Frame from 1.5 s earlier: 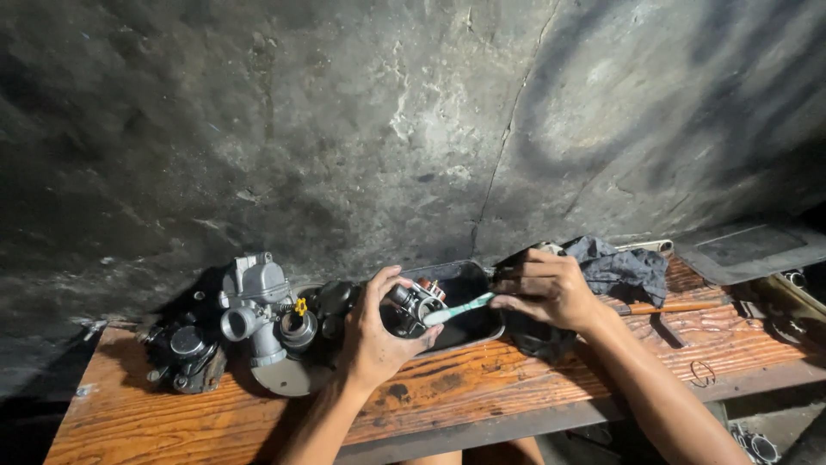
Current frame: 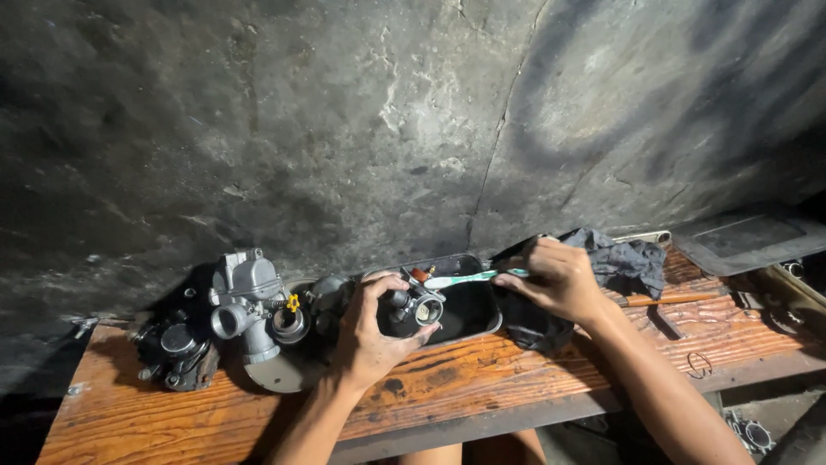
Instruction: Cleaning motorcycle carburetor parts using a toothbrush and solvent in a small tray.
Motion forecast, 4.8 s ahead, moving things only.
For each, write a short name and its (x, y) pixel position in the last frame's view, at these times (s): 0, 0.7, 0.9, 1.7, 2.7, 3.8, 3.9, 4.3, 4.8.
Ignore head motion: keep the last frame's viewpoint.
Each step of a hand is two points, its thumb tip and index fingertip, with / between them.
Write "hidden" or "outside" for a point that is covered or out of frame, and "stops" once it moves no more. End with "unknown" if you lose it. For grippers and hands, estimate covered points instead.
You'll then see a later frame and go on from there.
green and white toothbrush: (475, 276) (479, 288) (468, 286) (486, 274) (463, 240) (438, 269) (440, 271) (439, 275) (440, 297)
left hand: (435, 325)/(401, 286) (438, 331)/(411, 299) (439, 330)/(409, 297) (434, 329)/(402, 306) (435, 327)/(413, 296) (440, 332)/(411, 266) (442, 336)/(415, 264) (441, 336)/(406, 260) (437, 342)/(418, 257)
right hand: (499, 281)/(538, 289) (502, 288)/(511, 273) (494, 287)/(506, 277) (506, 281)/(518, 265) (470, 303)/(468, 272) (457, 313)/(504, 307) (458, 313)/(508, 305) (453, 315)/(453, 285) (456, 321)/(444, 260)

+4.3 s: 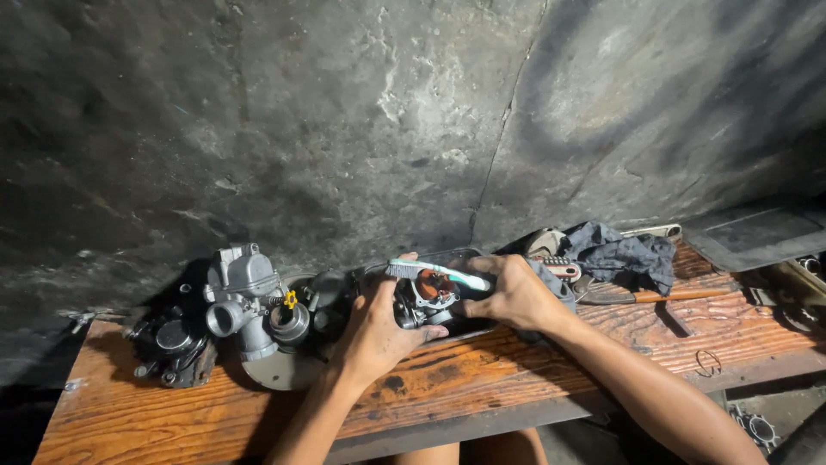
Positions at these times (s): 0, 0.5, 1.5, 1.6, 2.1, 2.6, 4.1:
green and white toothbrush: (443, 271) (444, 295) (473, 266) (474, 279) (481, 271) (477, 288) (475, 298)
left hand: (445, 335)/(409, 256) (441, 341)/(421, 253) (436, 340)/(421, 259) (436, 340)/(423, 257) (429, 337)/(418, 270) (429, 337)/(415, 266) (423, 327)/(416, 270)
right hand: (457, 312)/(457, 282) (460, 319)/(448, 256) (493, 272)/(505, 262) (495, 283)/(507, 267) (503, 276)/(521, 266) (501, 289)/(525, 281) (498, 293)/(508, 281)

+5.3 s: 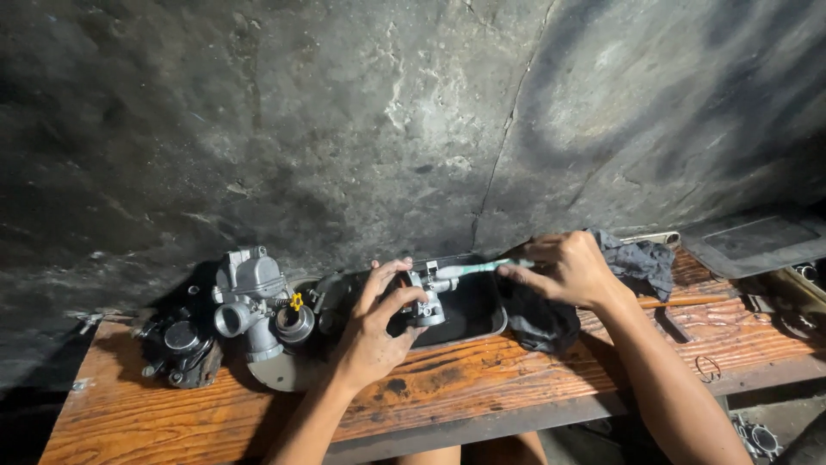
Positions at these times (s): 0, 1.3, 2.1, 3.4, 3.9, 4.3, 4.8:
green and white toothbrush: (483, 267) (480, 272) (484, 267) (463, 262) (445, 271) (437, 270) (431, 296)
left hand: (424, 324)/(425, 304) (398, 310)/(443, 303) (454, 329)/(426, 328) (431, 331)/(409, 305) (441, 334)/(407, 261) (442, 336)/(417, 261) (432, 333)/(413, 248)
right hand: (505, 271)/(526, 270) (501, 278)/(513, 263) (506, 270)/(516, 254) (463, 302)/(482, 290) (453, 295)/(453, 269) (453, 289)/(448, 275) (449, 298)/(436, 280)

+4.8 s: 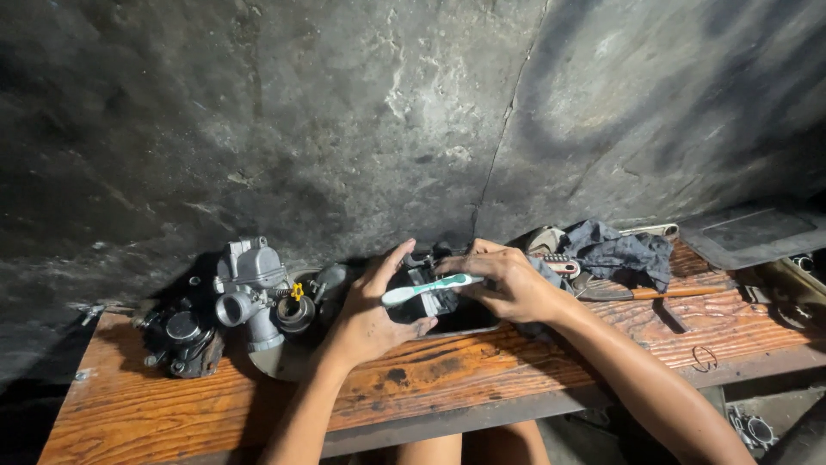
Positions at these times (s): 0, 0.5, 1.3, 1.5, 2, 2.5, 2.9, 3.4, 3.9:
green and white toothbrush: (431, 287) (426, 289) (436, 275) (430, 282) (490, 214) (505, 258) (483, 261) (479, 273) (467, 288)
left hand: (432, 324)/(413, 240) (442, 324)/(435, 262) (440, 318)/(436, 267) (441, 322)/(432, 269) (439, 323)/(431, 275) (401, 282)/(384, 282) (434, 311)/(417, 277) (434, 310)/(438, 275) (431, 330)/(438, 274)
right hand: (450, 290)/(436, 271) (448, 290)/(441, 265) (448, 282)/(454, 260) (450, 284)/(454, 266) (504, 227)/(512, 226) (525, 248)/(549, 247) (504, 249)/(535, 252) (504, 261)/(518, 255) (483, 279)/(500, 266)

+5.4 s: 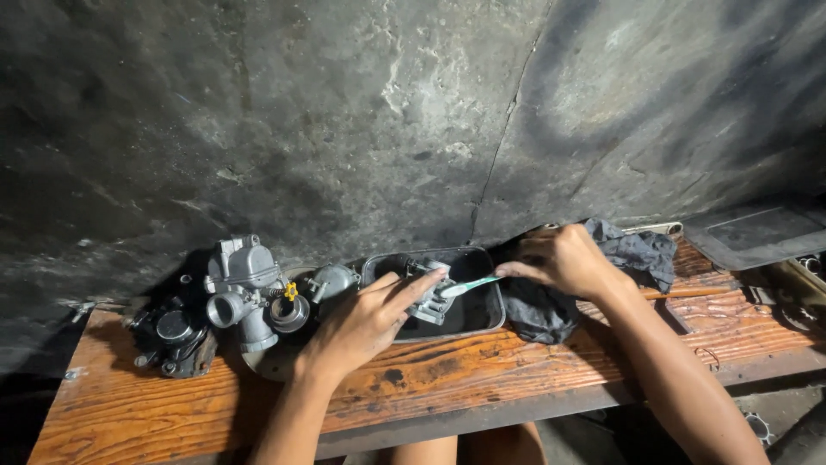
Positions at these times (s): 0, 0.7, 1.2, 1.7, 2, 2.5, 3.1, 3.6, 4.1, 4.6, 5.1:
small carburetor with orange float: (429, 292) (434, 274) (445, 264) (434, 271) (429, 268) (423, 284) (409, 277) (481, 290) (556, 276) (443, 256) (400, 262)
green and white toothbrush: (478, 282) (486, 264) (500, 251) (515, 238) stops
blue-gray rag: (631, 252) (631, 252) (631, 252) (631, 252) (631, 252) (631, 252) (631, 252) (608, 250) (649, 224) (484, 214) (475, 223)
left hand: (399, 314)/(436, 279) (408, 297)/(426, 273) (421, 295)/(406, 260) (345, 288)/(362, 250) (374, 282)/(381, 237) (428, 325)/(408, 235) (432, 299)/(394, 246) (497, 315)/(467, 251) (556, 306)/(545, 234) (480, 277)/(431, 228) (401, 280)/(380, 241)
right hand: (501, 271)/(522, 264) (500, 281)/(494, 250) (450, 303)/(439, 234) (434, 306)/(458, 277) (433, 310)/(439, 254) (430, 324)/(428, 265) (446, 319)/(443, 231) (616, 280)/(628, 230) (645, 237)/(670, 247) (505, 266)/(481, 236) (511, 264)/(500, 231)

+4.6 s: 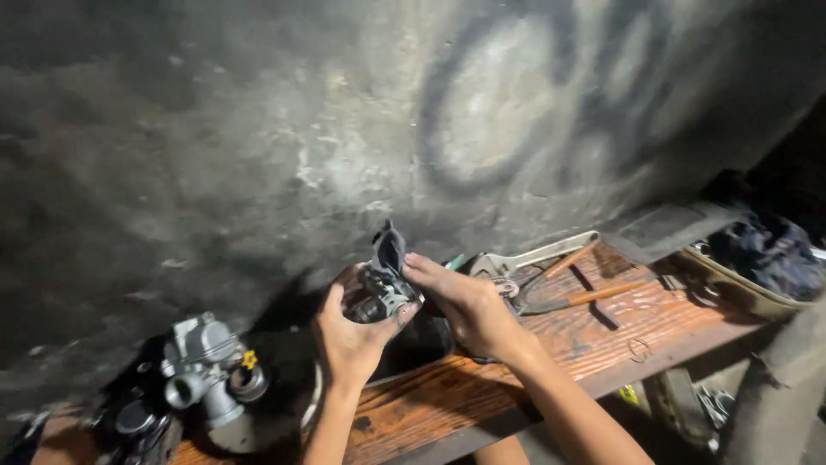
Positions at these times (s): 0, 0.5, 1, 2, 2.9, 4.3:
small carburetor with orange float: (381, 293) (343, 306) (363, 308) (366, 319) (358, 314) (344, 333)
blue-gray rag: (391, 253) (397, 258) (348, 328) (370, 295) (366, 291) (330, 296)
left hand: (414, 306)/(367, 270) (345, 322)/(323, 289) (334, 319)/(366, 304) (357, 344)/(376, 324) (346, 316)/(379, 322) (362, 331)/(347, 313)
right hand: (432, 292)/(405, 270) (438, 290)/(423, 262) (413, 344)/(380, 336) (392, 301)/(388, 279) (394, 343)/(403, 280) (378, 336)/(355, 314)

